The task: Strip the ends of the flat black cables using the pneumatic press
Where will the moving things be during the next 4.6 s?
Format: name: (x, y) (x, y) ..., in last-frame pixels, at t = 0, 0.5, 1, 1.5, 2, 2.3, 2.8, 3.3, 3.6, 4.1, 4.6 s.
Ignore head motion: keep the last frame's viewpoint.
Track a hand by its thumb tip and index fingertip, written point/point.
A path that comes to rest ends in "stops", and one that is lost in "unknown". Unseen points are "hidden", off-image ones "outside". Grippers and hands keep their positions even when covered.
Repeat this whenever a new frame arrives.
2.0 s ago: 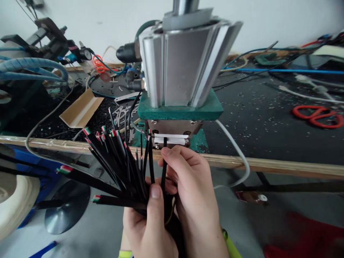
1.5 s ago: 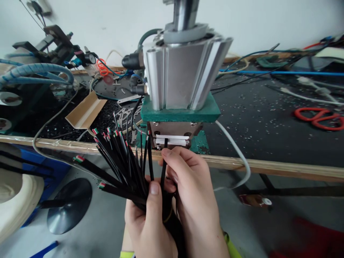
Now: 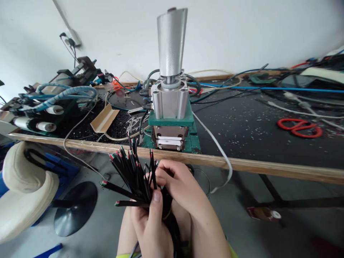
bundle of flat black cables: (146, 195) (144, 193) (149, 185) (152, 176) (153, 176) (152, 180) (138, 200) (125, 214) (120, 209) (132, 194) (141, 190)
left hand: (153, 185)/(149, 181) (154, 183)/(150, 183) (160, 176)/(153, 180) (163, 167)/(156, 172) (163, 166)/(156, 171) (159, 170)/(151, 171) (148, 188)/(145, 190) (135, 201)/(138, 203) (129, 191)/(129, 196) (139, 175)/(133, 178) (151, 173)/(149, 185)
right hand: (153, 169)/(163, 182) (162, 168)/(152, 168) (158, 152)/(160, 170) (161, 144)/(165, 162) (161, 144)/(164, 162) (161, 147)/(161, 163) (152, 162)/(158, 180) (148, 178)/(153, 185) (143, 175)/(133, 172) (140, 170)/(142, 181) (156, 146)/(159, 171)

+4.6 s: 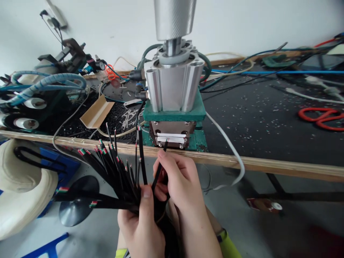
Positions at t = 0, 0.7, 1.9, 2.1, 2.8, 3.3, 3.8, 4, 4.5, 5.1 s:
bundle of flat black cables: (135, 200) (142, 192) (122, 219) (117, 219) (142, 202) (145, 196) (144, 194) (144, 193) (134, 214) (133, 210)
left hand: (147, 179)/(146, 190) (163, 167)/(160, 182) (139, 200)/(142, 211) (132, 199)/(136, 204) (157, 182)/(148, 187) (164, 177)/(148, 181) (158, 177)/(146, 180) (155, 178)/(146, 179) (146, 205)/(146, 206) (143, 192)/(136, 188)
right hand: (153, 145)/(157, 175) (159, 140)/(160, 168) (148, 166)/(167, 189) (151, 176)/(139, 185) (155, 151)/(157, 176) (157, 148)/(159, 173) (155, 147)/(157, 173) (154, 149)/(157, 172) (146, 171)/(152, 194) (150, 181)/(137, 195)

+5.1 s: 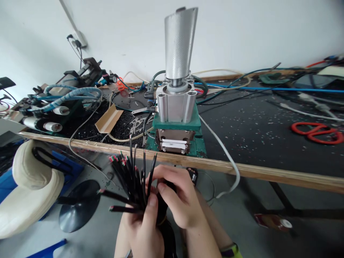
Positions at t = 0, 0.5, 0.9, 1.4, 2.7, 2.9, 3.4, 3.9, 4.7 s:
bundle of flat black cables: (141, 202) (149, 190) (153, 185) (153, 183) (149, 194) (155, 189) (156, 184) (154, 186) (152, 188)
left hand: (150, 188)/(143, 186) (158, 179)/(149, 178) (164, 173)/(153, 173) (164, 170)/(154, 171) (159, 182)/(152, 182) (165, 178)/(158, 178) (167, 170)/(158, 174) (162, 176)/(156, 174) (163, 178)/(156, 178)
right hand: (156, 179)/(146, 189) (159, 158)/(162, 177) (162, 151)/(165, 171) (163, 149)/(167, 168) (161, 159)/(161, 180) (164, 153)/(166, 173) (166, 148)/(169, 167) (164, 153)/(162, 169) (164, 152)/(165, 172)

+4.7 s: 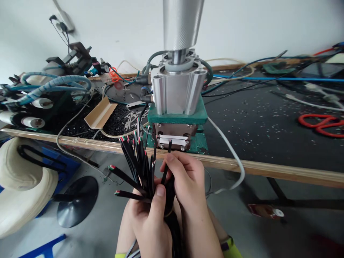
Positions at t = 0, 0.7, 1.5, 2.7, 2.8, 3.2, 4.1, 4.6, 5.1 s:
bundle of flat black cables: (148, 192) (150, 185) (142, 198) (145, 199) (145, 197) (145, 193) (140, 193) (136, 204) (144, 198)
left hand: (160, 180)/(152, 179) (162, 172)/(155, 175) (152, 187)/(145, 183) (156, 182)/(150, 186) (155, 180)/(150, 186) (155, 177)/(150, 184) (146, 186)/(145, 186) (144, 195)/(141, 190) (157, 190)/(150, 187)
right hand: (161, 150)/(162, 172) (162, 145)/(165, 167) (156, 162)/(152, 178) (162, 150)/(164, 173) (161, 147)/(163, 172) (161, 145)/(162, 168) (158, 148)/(157, 170) (160, 160)/(158, 181) (164, 146)/(164, 171)

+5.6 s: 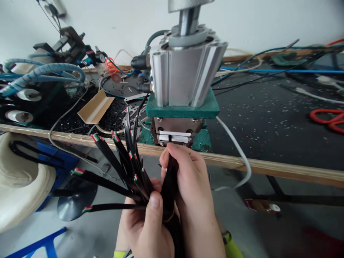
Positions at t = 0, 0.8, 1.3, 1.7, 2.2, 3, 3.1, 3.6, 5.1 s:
bundle of flat black cables: (142, 196) (135, 193) (131, 203) (121, 217) (131, 207) (144, 191) (144, 190) (144, 188) (133, 207)
left hand: (153, 183)/(150, 186) (143, 186)/(140, 183) (137, 195)/(138, 191) (129, 205)/(132, 200) (145, 193)/(136, 183) (162, 175)/(153, 178) (161, 174)/(153, 176) (161, 173)/(151, 174) (145, 191)/(137, 188)
right hand: (163, 141)/(163, 166) (160, 149)/(155, 170) (160, 158)/(173, 183) (155, 183)/(138, 185) (149, 170)/(153, 186) (163, 145)/(167, 166) (163, 145)/(167, 165) (162, 145)/(166, 165) (156, 182)/(140, 196)

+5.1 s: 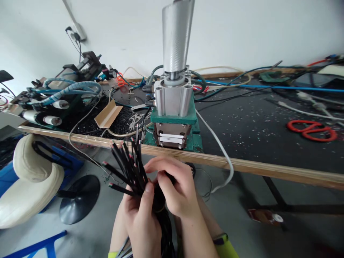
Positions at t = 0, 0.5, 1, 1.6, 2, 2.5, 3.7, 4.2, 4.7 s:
bundle of flat black cables: (140, 188) (148, 189) (148, 186) (150, 182) (150, 181) (150, 181) (142, 187) (147, 190) (141, 194)
left hand: (149, 178)/(142, 178) (159, 180)/(152, 180) (158, 177)/(149, 178) (163, 173)/(151, 175) (160, 174)/(151, 173) (161, 173)/(152, 175) (147, 178)/(139, 176) (155, 182)/(146, 180) (147, 181)/(145, 187)
right hand: (158, 170)/(146, 177) (152, 165)/(158, 177) (157, 146)/(156, 172) (161, 140)/(159, 166) (162, 140)/(160, 165) (156, 144)/(158, 166) (149, 163)/(147, 172) (151, 156)/(150, 167) (155, 150)/(156, 169)

